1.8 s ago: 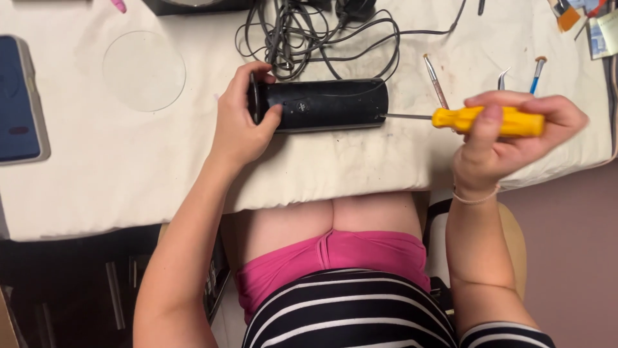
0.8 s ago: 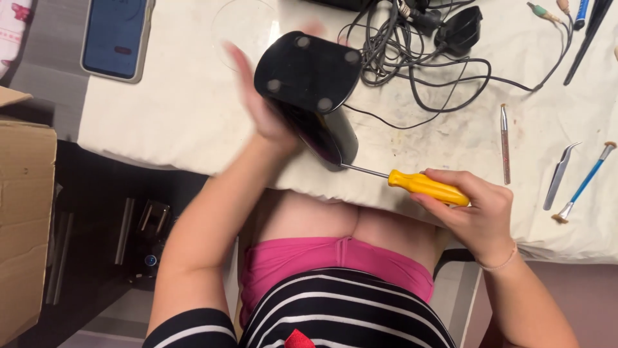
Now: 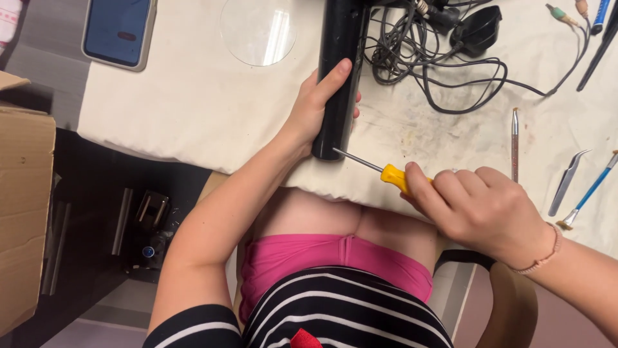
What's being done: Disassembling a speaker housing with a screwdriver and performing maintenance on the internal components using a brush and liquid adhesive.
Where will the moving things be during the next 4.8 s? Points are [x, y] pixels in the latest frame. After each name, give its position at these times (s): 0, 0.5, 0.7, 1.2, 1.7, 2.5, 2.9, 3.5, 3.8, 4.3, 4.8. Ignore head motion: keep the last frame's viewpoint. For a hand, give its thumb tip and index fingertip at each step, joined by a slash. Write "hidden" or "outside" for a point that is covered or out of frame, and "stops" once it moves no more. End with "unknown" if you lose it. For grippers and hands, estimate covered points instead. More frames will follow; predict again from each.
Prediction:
black speaker with oval base: [341, 72] [343, 80] [340, 81] [339, 79] [337, 80] [343, 80] [340, 82] [345, 83] [340, 83] [336, 78] [325, 74]
yellow-handled screwdriver: [398, 178] [408, 169] [402, 170] [403, 173] [410, 164] [413, 162] [408, 167] [401, 176] [395, 174] [406, 169] [419, 147]
left hand: [348, 61]/[347, 80] [356, 64]/[355, 77] [353, 63]/[351, 78] [351, 59]/[347, 80] [350, 59]/[347, 77] [355, 61]/[349, 81] [349, 60]/[347, 80] [358, 66]/[353, 80] [351, 63]/[349, 80] [345, 59]/[344, 77] [325, 57]/[340, 80]
right hand: [404, 189]/[418, 171] [417, 166]/[408, 190] [411, 185]/[413, 177] [412, 185]/[414, 161] [425, 160]/[416, 186] [474, 134]/[422, 151] [425, 185]/[420, 158] [405, 185]/[386, 183] [401, 185]/[400, 168] [503, 147]/[454, 137] [539, 144]/[476, 137]

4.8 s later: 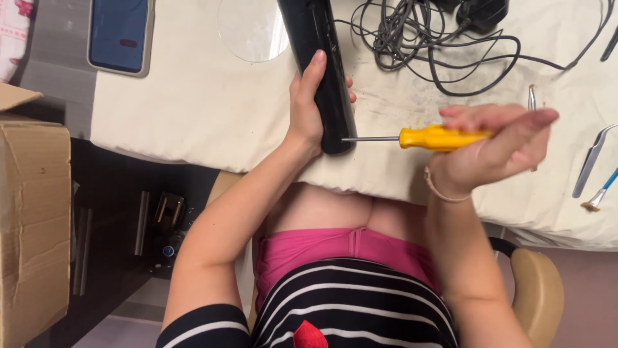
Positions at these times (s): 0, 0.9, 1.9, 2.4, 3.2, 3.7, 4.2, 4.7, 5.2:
left hand: [320, 52]/[338, 73] [334, 55]/[342, 69] [335, 49]/[341, 68] [333, 49]/[339, 68] [337, 50]/[341, 67] stops
right hand: [551, 129]/[483, 124] [447, 163]/[425, 143] [447, 160]/[455, 128] [463, 157]/[460, 130] [478, 136]/[464, 128] [472, 153]/[470, 121] [486, 128]/[459, 130] [481, 134]/[468, 122] [472, 138]/[467, 115]

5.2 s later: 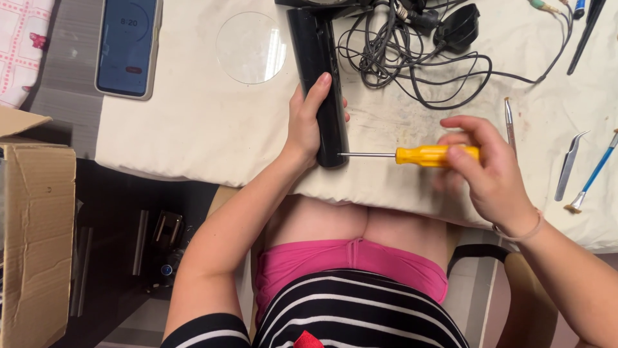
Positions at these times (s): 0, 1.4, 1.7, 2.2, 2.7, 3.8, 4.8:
black speaker with oval base: [322, 85] [319, 85] [317, 86] [318, 86] [317, 87] [292, 94] [276, 141]
yellow-handled screwdriver: [412, 155] [431, 155] [458, 143] [464, 155] [469, 149] [473, 149] [372, 126]
small black screw: hidden [347, 151] [389, 114] [405, 118] stops
left hand: [326, 75]/[328, 88] [323, 70]/[328, 88] [321, 71]/[333, 91] [320, 73]/[332, 92] [317, 74]/[333, 92] [212, 72]/[250, 26] [232, 67]/[269, 74]
right hand: [452, 146]/[446, 126] [463, 170]/[469, 149] [481, 162]/[494, 149] [496, 161]/[495, 194] [471, 150]/[496, 135] [416, 126]/[418, 115] [396, 131]/[404, 113]

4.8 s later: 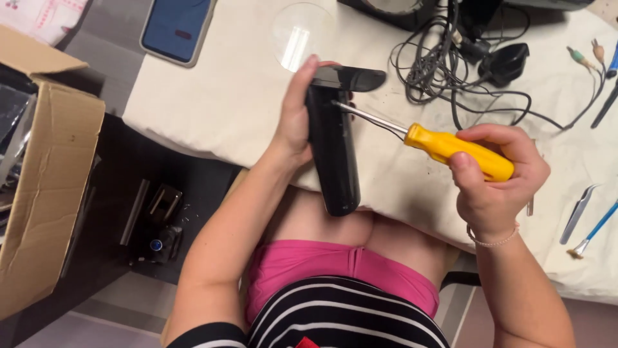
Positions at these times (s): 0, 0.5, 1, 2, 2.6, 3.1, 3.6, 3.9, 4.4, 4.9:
black speaker with oval base: [334, 137] [345, 116] [361, 111] [361, 104] [362, 103] [362, 101] [360, 103] [368, 108] stops
yellow-handled screwdriver: [430, 142] [453, 130] [453, 137] [449, 130] [433, 143] [453, 129] [434, 148] [446, 146] [443, 144] [452, 147]
left hand: [313, 56]/[342, 71] [328, 16]/[380, 47] [367, 42]/[379, 67] [363, 35]/[385, 50] [358, 34]/[384, 51] [368, 31]/[390, 46] [366, 36]/[388, 51] [386, 44]/[398, 55] [372, 39]/[389, 54] [381, 45]/[394, 60]
right hand: [459, 151]/[466, 136] [463, 156]/[486, 121] [463, 153]/[463, 133] [504, 117]/[493, 162] [452, 175]/[461, 143] [555, 118]/[473, 124] [466, 169]/[451, 195] [448, 161]/[471, 144] [490, 152]/[460, 141] [493, 145]/[475, 189]

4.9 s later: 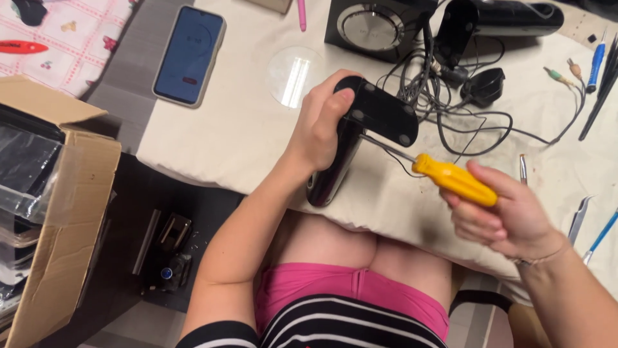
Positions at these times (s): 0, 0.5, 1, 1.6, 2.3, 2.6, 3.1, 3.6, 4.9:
black speaker with oval base: [342, 140] [335, 133] [334, 135] [336, 136] [334, 134] [335, 135] [333, 137] [329, 137] [327, 138]
yellow-handled screwdriver: [431, 168] [422, 147] [422, 146] [424, 142] [421, 135] [422, 141] [424, 138] [421, 135] [418, 142]
left hand: [348, 88]/[365, 96] [325, 78]/[348, 84] [328, 78]/[352, 86] [325, 81]/[348, 87] [320, 78]/[343, 85] [322, 78]/[344, 85] [321, 82]/[347, 79] [317, 81]/[342, 79] [315, 84]/[339, 82]
right hand: [466, 166]/[454, 207] [498, 157]/[467, 133] [502, 139]/[456, 139] [510, 150]/[475, 137] [475, 152]/[471, 130] [492, 139]/[464, 141] [475, 148]/[486, 128] [469, 147]/[483, 128] [456, 162]/[479, 127]

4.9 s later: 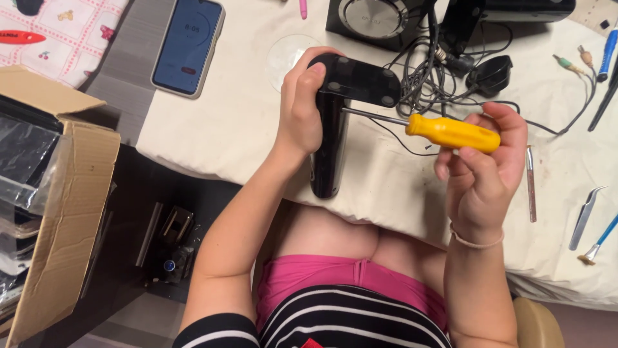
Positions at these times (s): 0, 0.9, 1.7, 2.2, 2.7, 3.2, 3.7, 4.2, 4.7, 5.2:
black speaker with oval base: [331, 124] [325, 121] [334, 119] [339, 119] [342, 122] [338, 122] [343, 130] [388, 171] [361, 118] [358, 120]
yellow-handled screwdriver: [425, 128] [521, 193] [503, 186] [496, 196] [500, 193] [500, 193] [500, 193] [500, 193] [498, 189] [463, 231]
small black screw: hidden [440, 162] [444, 150] [446, 156] [443, 152] [441, 147] [435, 142] stops
left hand: [319, 66]/[343, 65] [297, 58]/[328, 53] [304, 61]/[338, 57] [310, 61]/[345, 57] [313, 65]/[348, 61] [306, 64]/[347, 60] [281, 84]/[318, 63] [368, 117]/[392, 109] [320, 92]/[370, 85] [326, 108]/[365, 55]
right hand: [464, 148]/[489, 111] [563, 205]/[584, 194] [526, 198]/[531, 191] [515, 208]/[517, 199] [448, 157]/[450, 155] [448, 152]/[444, 149] [380, 203]/[410, 162] [452, 122]/[443, 103] [500, 199]/[508, 182] [482, 257]/[476, 234]

